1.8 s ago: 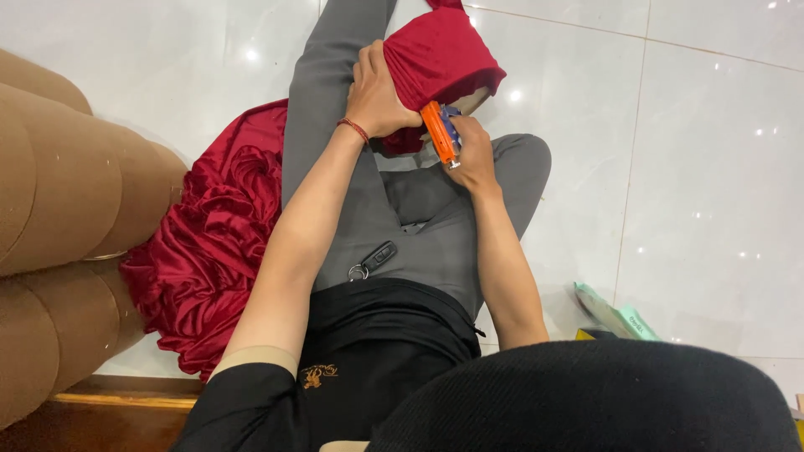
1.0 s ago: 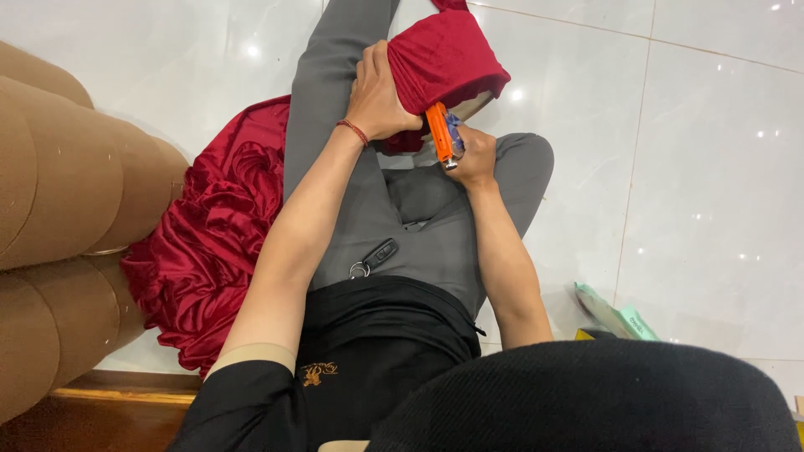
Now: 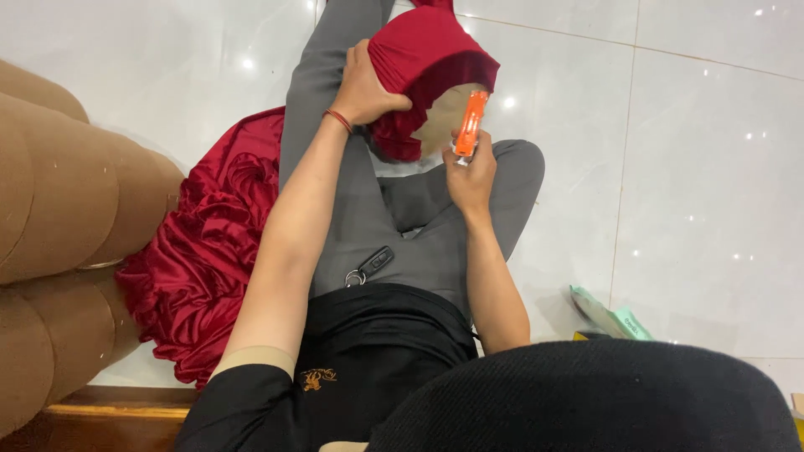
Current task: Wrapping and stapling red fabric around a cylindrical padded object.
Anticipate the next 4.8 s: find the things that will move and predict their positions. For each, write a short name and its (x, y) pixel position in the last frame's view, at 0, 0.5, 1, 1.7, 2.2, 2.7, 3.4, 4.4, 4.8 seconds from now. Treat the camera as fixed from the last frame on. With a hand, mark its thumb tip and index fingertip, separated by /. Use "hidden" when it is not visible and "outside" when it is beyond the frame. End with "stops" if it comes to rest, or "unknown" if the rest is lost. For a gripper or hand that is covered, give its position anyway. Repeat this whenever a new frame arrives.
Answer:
padded cylinder wrapped in red fabric: (430, 78) (425, 65) (433, 85) (435, 81) (435, 73) (445, 70) (442, 65) (450, 65) (451, 64)
orange and blue staple gun: (470, 126) (478, 96) (485, 41) (498, 29) (515, 132) (447, 120) (477, 130) (460, 120) (457, 120)
left hand: (406, 102)/(383, 46) (439, 105)/(373, 62) (415, 119)/(415, 105) (415, 110)/(436, 33) (438, 90)/(394, 55) (441, 93)/(409, 52) (461, 100)/(428, 24) (443, 97)/(406, 19) (442, 98)/(409, 19)
right hand: (446, 152)/(462, 129) (444, 123)/(462, 105) (457, 77)/(472, 48) (464, 64)/(472, 46) (492, 139)/(508, 114) (437, 144)/(442, 134) (456, 149)/(459, 135) (441, 140)/(448, 132) (442, 138)/(449, 127)

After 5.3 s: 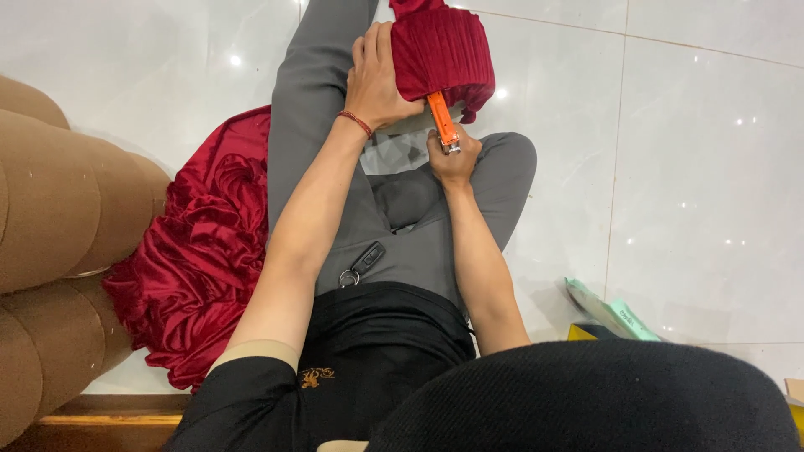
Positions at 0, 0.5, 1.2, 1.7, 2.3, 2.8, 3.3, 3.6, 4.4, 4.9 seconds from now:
padded cylinder wrapped in red fabric: (436, 65) (434, 67) (427, 74) (412, 91) (413, 91) (413, 91) (412, 90) (412, 91) (416, 80) (435, 78)
orange and blue staple gun: (443, 122) (463, 177) (440, 196) stops
left hand: (425, 99)/(391, 22) (426, 105)/(391, 26) (415, 104)/(392, 46) (380, 88)/(384, 62) (383, 76)/(383, 81) (389, 79)/(385, 68) (383, 76)/(387, 72) (382, 71)/(384, 70) (392, 70)/(393, 37) (388, 61)/(368, 56)
right hand: (433, 132)/(438, 130) (458, 201)/(470, 174) (446, 162)/(450, 157) (449, 109)/(458, 91) (458, 98)/(456, 104) (463, 93)/(466, 81) (458, 90)/(457, 86) (465, 81)/(460, 83) (433, 113)/(442, 106) (476, 71)/(494, 33)

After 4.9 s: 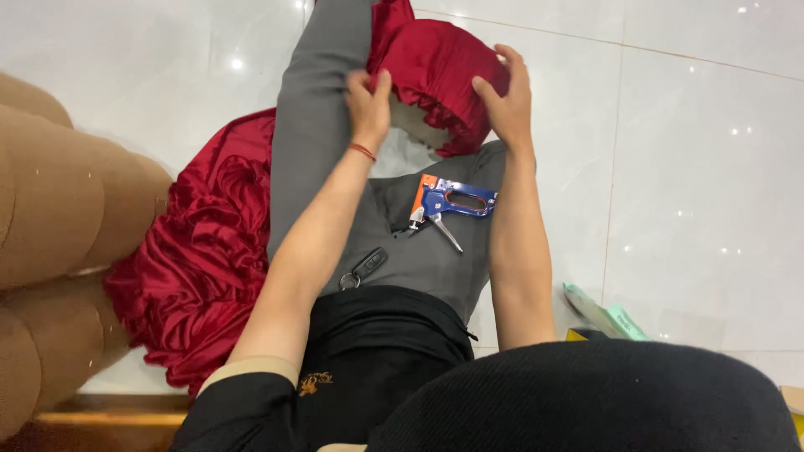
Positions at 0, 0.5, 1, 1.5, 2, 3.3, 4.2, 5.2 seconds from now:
padded cylinder wrapped in red fabric: (438, 85) (430, 78) (412, 85) stops
left hand: (392, 68)/(372, 64) (401, 71)/(393, 58) (373, 97)/(359, 61) (379, 96)/(380, 94) (380, 96)/(379, 96) (382, 108)/(381, 95) (382, 106)/(383, 105) (393, 108)/(382, 102)
right hand: (478, 79)/(496, 41) (431, 139)/(442, 135) (438, 118)/(454, 84) (437, 115)/(456, 82) (439, 115)/(462, 81) (443, 115)/(460, 83) (442, 116)/(458, 84) (457, 117)/(462, 87)

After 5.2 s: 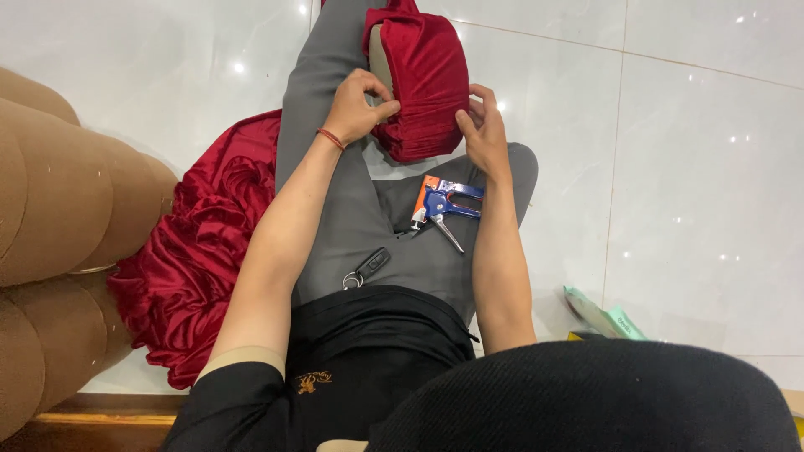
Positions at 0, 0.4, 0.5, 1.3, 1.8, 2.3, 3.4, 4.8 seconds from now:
padded cylinder wrapped in red fabric: (420, 85) (424, 82) (428, 77) (432, 62) (430, 63) (436, 65) (435, 81) (427, 95)
orange and blue staple gun: (443, 202) (443, 202) (443, 202) (457, 160) (451, 102) (451, 100) (472, 228) (466, 232)
left hand: (395, 107)/(384, 100) (419, 116)/(428, 53) (424, 100)/(428, 40) (446, 69)/(432, 17) (439, 76)/(427, 24) (441, 80)/(429, 30) (435, 107)/(431, 59) (423, 112)/(417, 67)
right hand: (460, 116)/(465, 86) (475, 89)/(469, 60) (479, 80)/(481, 48) (457, 206)/(459, 173) (435, 134)/(445, 110) (431, 112)/(439, 108) (460, 253)/(480, 226) (450, 118)/(453, 109)

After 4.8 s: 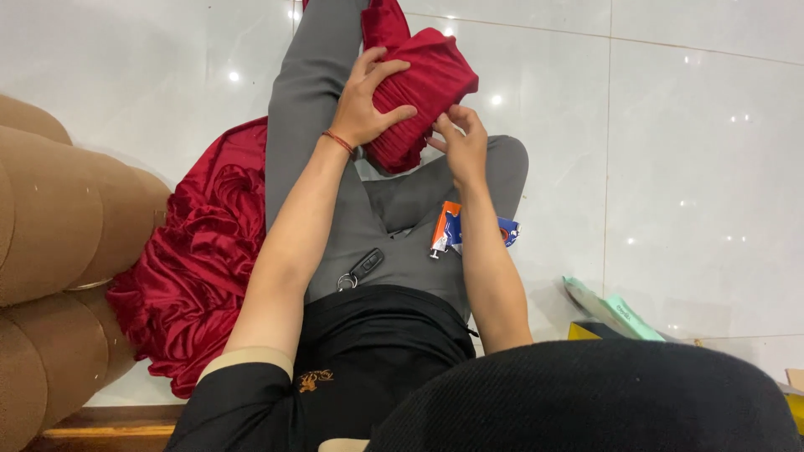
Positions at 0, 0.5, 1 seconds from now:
left hand: (416, 113)/(407, 69) (427, 132)/(406, 63) (425, 137)/(402, 62)

